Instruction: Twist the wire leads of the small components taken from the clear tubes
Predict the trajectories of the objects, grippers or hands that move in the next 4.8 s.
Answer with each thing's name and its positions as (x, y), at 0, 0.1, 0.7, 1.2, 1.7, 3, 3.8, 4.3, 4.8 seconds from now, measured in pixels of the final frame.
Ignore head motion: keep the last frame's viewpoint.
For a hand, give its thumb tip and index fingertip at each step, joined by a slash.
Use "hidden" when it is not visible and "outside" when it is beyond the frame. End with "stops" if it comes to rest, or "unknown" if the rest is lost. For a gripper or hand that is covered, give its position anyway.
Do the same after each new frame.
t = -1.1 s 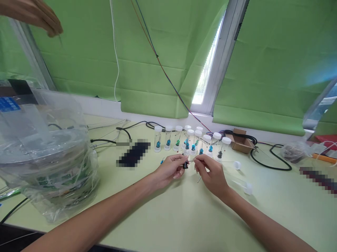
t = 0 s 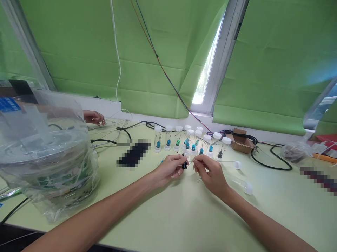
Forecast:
small black component with wire leads: (185, 165) (185, 165) (185, 164) (186, 162) (185, 160) (185, 159) (184, 159) (184, 159) (182, 156)
right hand: (196, 161)/(195, 166) (197, 161)/(195, 166) (196, 160)/(194, 165) (198, 155)/(198, 161) (198, 155)/(197, 160) (198, 155)/(197, 157) (198, 155)/(197, 163) (197, 155)/(196, 165) (197, 156)/(193, 155)

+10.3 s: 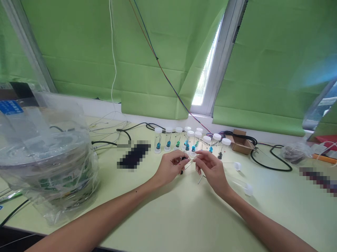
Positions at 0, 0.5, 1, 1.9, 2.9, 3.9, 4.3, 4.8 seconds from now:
right hand: (197, 159)/(196, 155) (199, 160)/(195, 159) (197, 159)/(196, 167) (195, 157)/(195, 164) (199, 156)/(196, 162) (198, 156)/(197, 157) (197, 159)/(197, 159) (196, 158)/(197, 165)

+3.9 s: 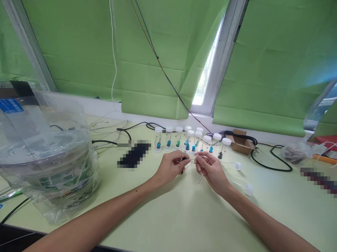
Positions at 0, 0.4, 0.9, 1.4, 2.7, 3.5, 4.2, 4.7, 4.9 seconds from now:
right hand: (198, 156)/(197, 156) (197, 158)/(197, 159) (197, 158)/(197, 165) (195, 158)/(198, 165) (200, 155)/(197, 161) (197, 158)/(196, 159) (196, 158)/(196, 167) stops

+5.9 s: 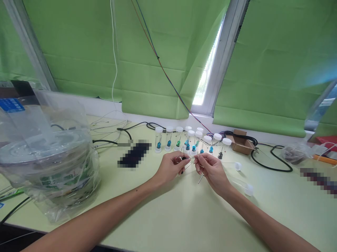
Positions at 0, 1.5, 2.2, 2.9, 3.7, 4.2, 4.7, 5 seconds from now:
small black component with wire leads: (184, 159) (187, 161) (183, 160) (181, 159) (185, 161) (188, 165) (190, 170) (190, 172)
left hand: (191, 159)/(190, 160) (194, 163)/(194, 165) (187, 152)/(186, 159) (184, 150)/(186, 157) (189, 155)/(189, 161) (193, 167)/(194, 166) (187, 159)/(189, 158) (180, 155)/(183, 156)
right hand: (199, 155)/(196, 159) (202, 155)/(202, 165) (198, 159)/(201, 168) (194, 169)/(197, 176) (195, 164)/(198, 169) (200, 160)/(197, 160) (199, 158)/(198, 163) (197, 159)/(196, 164)

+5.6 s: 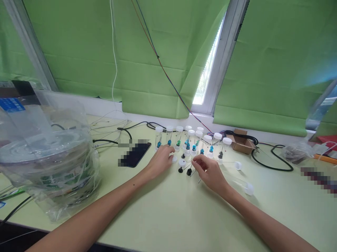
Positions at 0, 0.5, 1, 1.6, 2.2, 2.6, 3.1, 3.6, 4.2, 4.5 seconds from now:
small dark green component with wire leads: (181, 170) (181, 170) (181, 170) (180, 171) (183, 172) (187, 168) (187, 162) (187, 162) (189, 162) (191, 162)
left hand: (173, 156)/(177, 154) (184, 171)/(185, 165) (188, 175)/(185, 173) (186, 151)/(182, 153) (183, 148)/(180, 156) (185, 151)/(181, 157) (188, 155)/(183, 160) (188, 155)/(184, 160) (188, 156)/(186, 158) (187, 157)/(186, 157)
right hand: (194, 162)/(193, 165) (190, 169)/(189, 171) (191, 170)/(187, 171) (186, 172)/(180, 166) (184, 174)/(182, 174) (187, 169)/(185, 170) (189, 164)/(187, 163) (189, 164)/(189, 163) (191, 163)/(191, 162) (191, 166)/(190, 160)

